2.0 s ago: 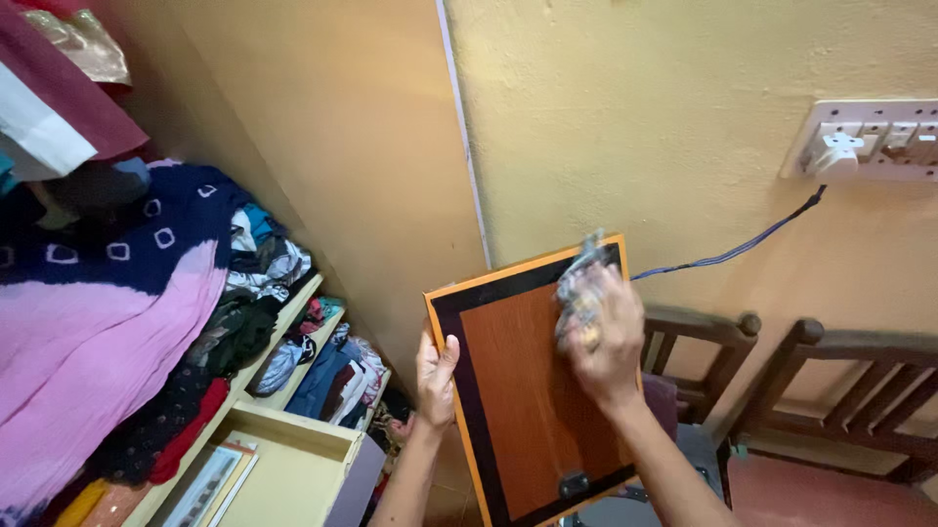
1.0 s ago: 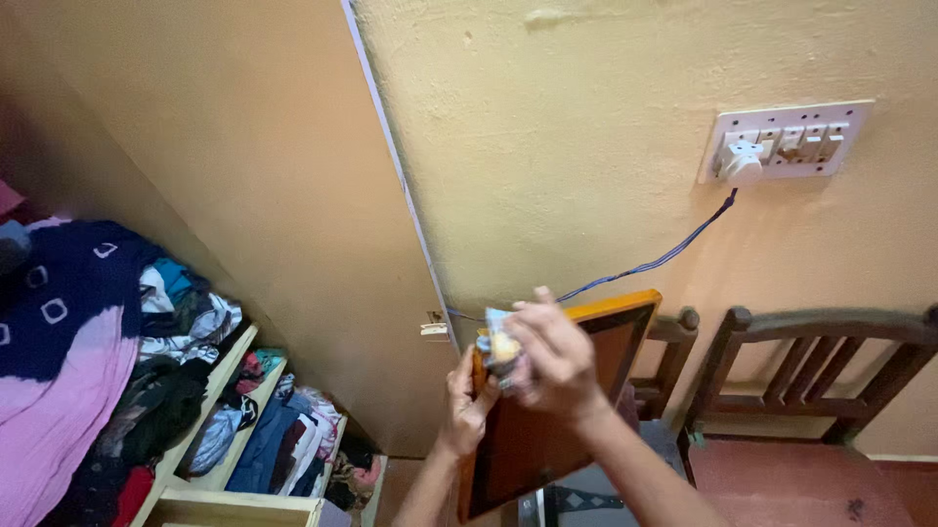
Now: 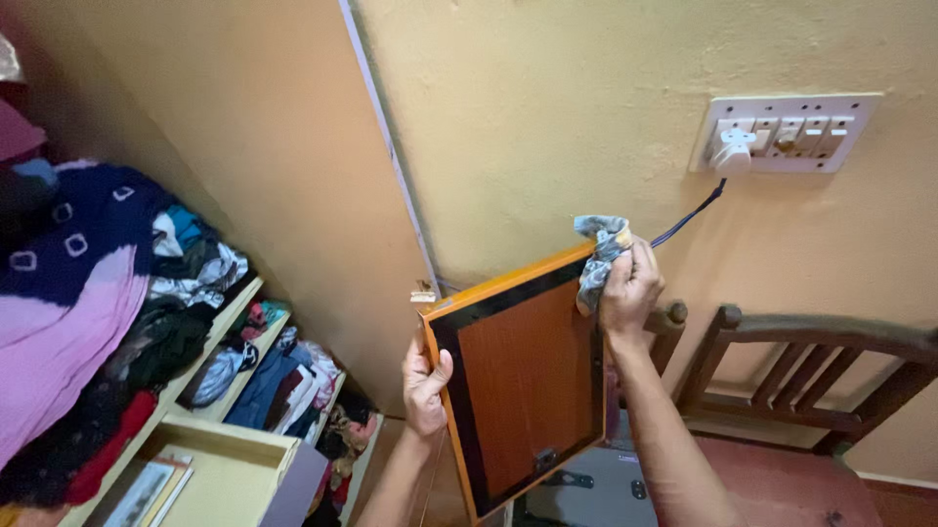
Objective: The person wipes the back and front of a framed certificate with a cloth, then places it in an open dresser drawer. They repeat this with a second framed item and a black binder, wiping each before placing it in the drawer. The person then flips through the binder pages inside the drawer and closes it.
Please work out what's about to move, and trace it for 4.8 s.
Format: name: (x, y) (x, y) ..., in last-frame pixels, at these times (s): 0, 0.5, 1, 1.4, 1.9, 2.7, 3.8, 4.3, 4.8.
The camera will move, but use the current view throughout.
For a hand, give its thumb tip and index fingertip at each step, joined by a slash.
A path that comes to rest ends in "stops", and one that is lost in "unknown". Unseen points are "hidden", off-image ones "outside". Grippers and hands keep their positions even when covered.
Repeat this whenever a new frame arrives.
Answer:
gold-framed certificate: (522, 384) (473, 322) (551, 354) (517, 339) (489, 302) (522, 342) (489, 362) (490, 322) (496, 303)
blue and yellow cloth: (602, 256) (592, 368) (686, 320) (598, 297) (500, 342) (499, 302) (619, 293) (633, 383) (558, 404)
left hand: (445, 353)/(442, 321) (376, 339)/(370, 313) (440, 396)/(453, 355) (418, 343)/(423, 324) (388, 338)/(402, 323) (424, 350)/(436, 334) (384, 372)/(394, 355) (391, 361)/(398, 350) (395, 358)/(404, 349)
right hand: (625, 255)/(618, 239) (623, 349)/(606, 347) (685, 313)/(685, 315) (589, 314)/(611, 288) (490, 384)/(507, 339) (492, 311)/(506, 287) (605, 278)/(628, 253) (632, 361)/(634, 351) (559, 385)/(578, 370)

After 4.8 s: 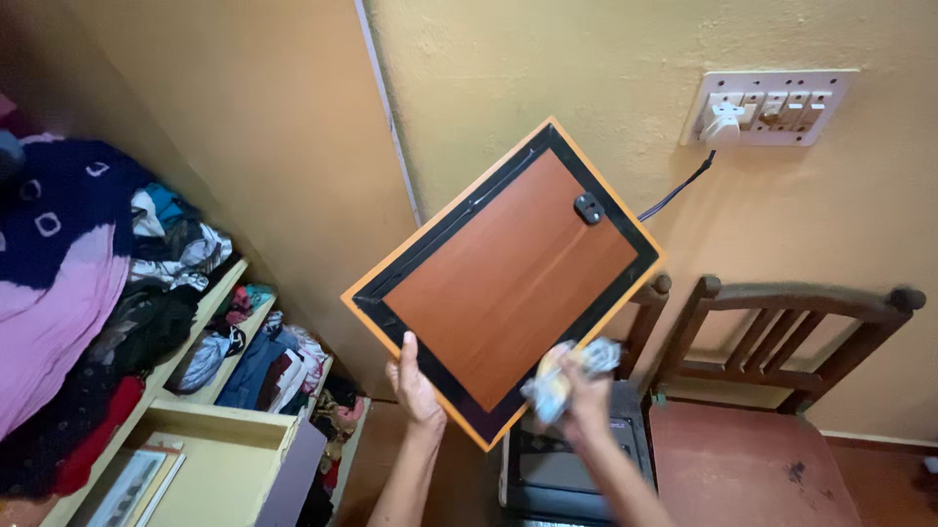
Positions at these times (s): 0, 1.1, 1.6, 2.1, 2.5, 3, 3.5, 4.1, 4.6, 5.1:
gold-framed certificate: (506, 278) (517, 312) (533, 322) (560, 346) (553, 354) (526, 363) (515, 274) (493, 276) (468, 355) (338, 425)
blue and yellow cloth: (564, 376) (536, 265) (492, 306) (464, 308) (489, 292) (647, 264) (583, 379) (596, 442) (566, 436) (566, 436)
left hand: (406, 336)/(414, 327) (432, 349)/(434, 329) (455, 362)/(448, 341) (479, 387)/(478, 354) (472, 386)/(472, 362) (426, 394)/(431, 361) (440, 372)/(426, 337) (404, 375)/(389, 345) (403, 431)/(385, 392) outside
right hand: (566, 358)/(582, 344) (527, 251)/(550, 220) (484, 309)/(496, 282) (464, 296)/(467, 271) (480, 282)/(488, 261) (643, 224)/(659, 215) (599, 331)/(596, 334) (555, 420)/(571, 402) (588, 309)/(570, 328) (470, 299)/(433, 324)

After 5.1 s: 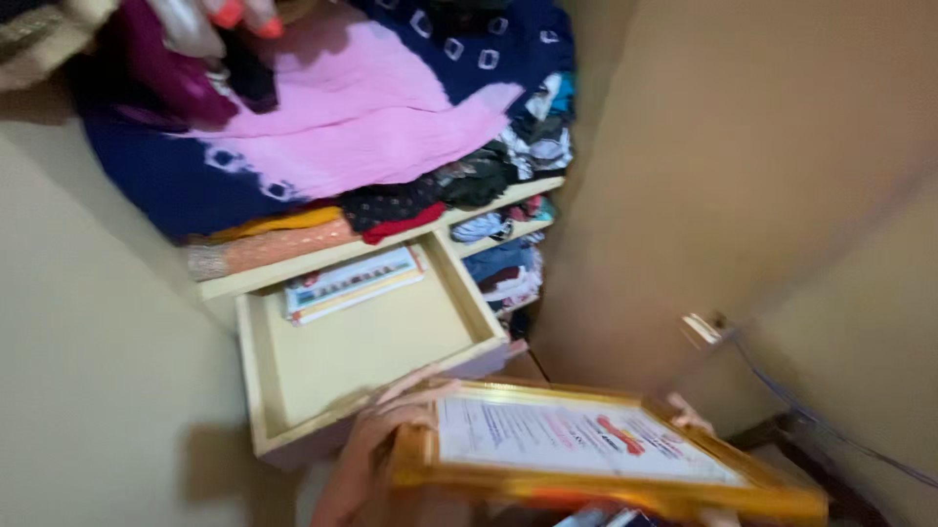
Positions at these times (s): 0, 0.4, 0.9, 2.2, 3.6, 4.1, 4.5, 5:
gold-framed certificate: (586, 445) (445, 378) (406, 339) (366, 291) (361, 253) stops
left hand: (423, 433)/(430, 420) (271, 398)/(288, 404) (268, 395)/(269, 368) (276, 309)/(284, 312) (485, 361)/(488, 364) (568, 478)/(572, 480) outside outside/(599, 511)
right hand: (727, 414)/(663, 390) (570, 360)/(526, 365) (489, 330)/(477, 332) (414, 268)/(416, 257) outside outside outside outside

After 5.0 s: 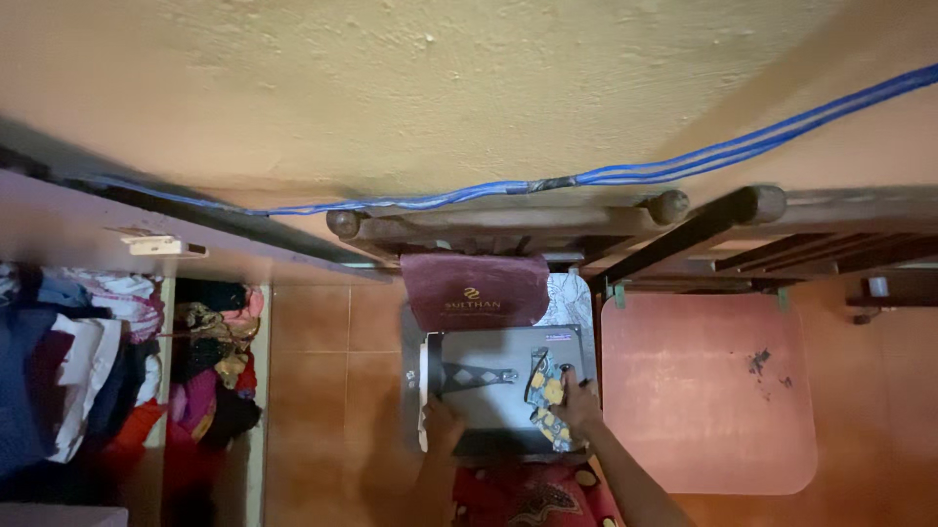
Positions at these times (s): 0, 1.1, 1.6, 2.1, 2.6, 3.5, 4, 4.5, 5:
blue and yellow cloth: (550, 398) (706, 487) outside outside outside outside outside outside outside
black-edged plaque with gray back: (507, 381) (551, 474) outside outside outside outside outside outside outside
left hand: (468, 412)/(443, 383) (457, 526)/(441, 466) outside outside outside outside outside outside outside
right hand: (547, 406)/(565, 365) outside/(775, 495) outside outside outside outside outside outside outside

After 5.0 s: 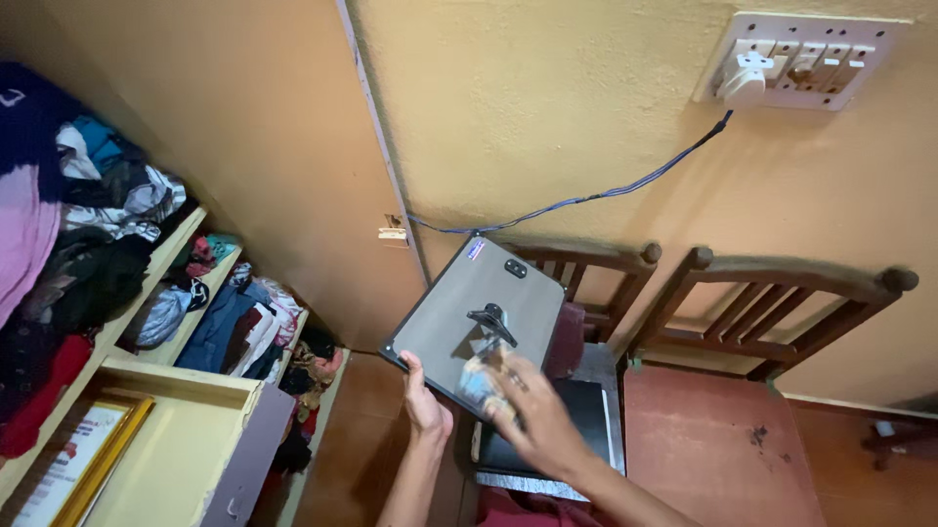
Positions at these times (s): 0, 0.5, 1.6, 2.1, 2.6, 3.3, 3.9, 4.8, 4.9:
blue and yellow cloth: (487, 381) (479, 369) (430, 382) (413, 378) (543, 333) (482, 373) (525, 337) (567, 287) (547, 278)
black-edged plaque with gray back: (478, 325) (481, 322) (474, 316) (493, 321) (474, 324) (505, 330) (499, 320) (513, 320) (520, 327)
left hand: (401, 356)/(425, 337) (406, 363)/(428, 344) (380, 359)/(416, 336) (381, 369)/(409, 353) (362, 365)/(396, 339) (380, 362)/(411, 338) (380, 356)/(410, 333) (391, 355)/(422, 330) (400, 352)/(433, 330)
right hand: (491, 410)/(484, 372) (479, 379)/(485, 349) (455, 424)/(435, 376) (427, 409)/(413, 365) (547, 324)/(546, 289) (514, 403)/(491, 378) (525, 371)/(520, 336) (569, 313)/(563, 275) (547, 317)/(534, 279)

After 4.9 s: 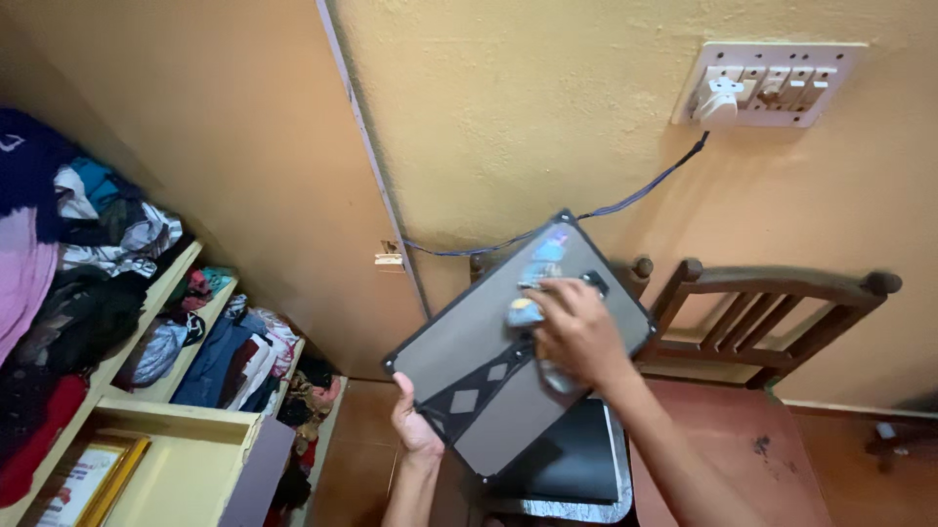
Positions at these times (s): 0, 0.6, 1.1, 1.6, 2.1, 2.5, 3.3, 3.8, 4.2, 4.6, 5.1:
blue and yellow cloth: (538, 296) (569, 263) (530, 370) (489, 433) (601, 357) (600, 364) (492, 327) (545, 296) (502, 422) (473, 367) (537, 281)
black-edged plaque with gray back: (516, 346) (507, 364) (489, 344) (480, 334) (489, 320) (529, 344) (555, 370) (518, 365) (465, 314) (497, 320) (504, 368)
left hand: (397, 377)/(430, 353) (383, 390)/(417, 368) (374, 388)/(401, 358) (375, 379)/(404, 352) (385, 368)/(412, 335) (489, 378)/(496, 359) (479, 440)/(491, 386) (465, 437)/(471, 380) (436, 415)/(438, 355) (446, 397)/(450, 368) (463, 421)/(460, 442)
right hand: (540, 334)/(525, 298) (570, 250)/(560, 223) (525, 403)/(502, 380) (502, 455)/(479, 434) (583, 359)/(589, 338) (593, 339)/(592, 339) (482, 343)/(471, 306) (512, 312)/(538, 267) (493, 420)/(482, 405) (462, 380)/(454, 334) (513, 305)/(537, 252)

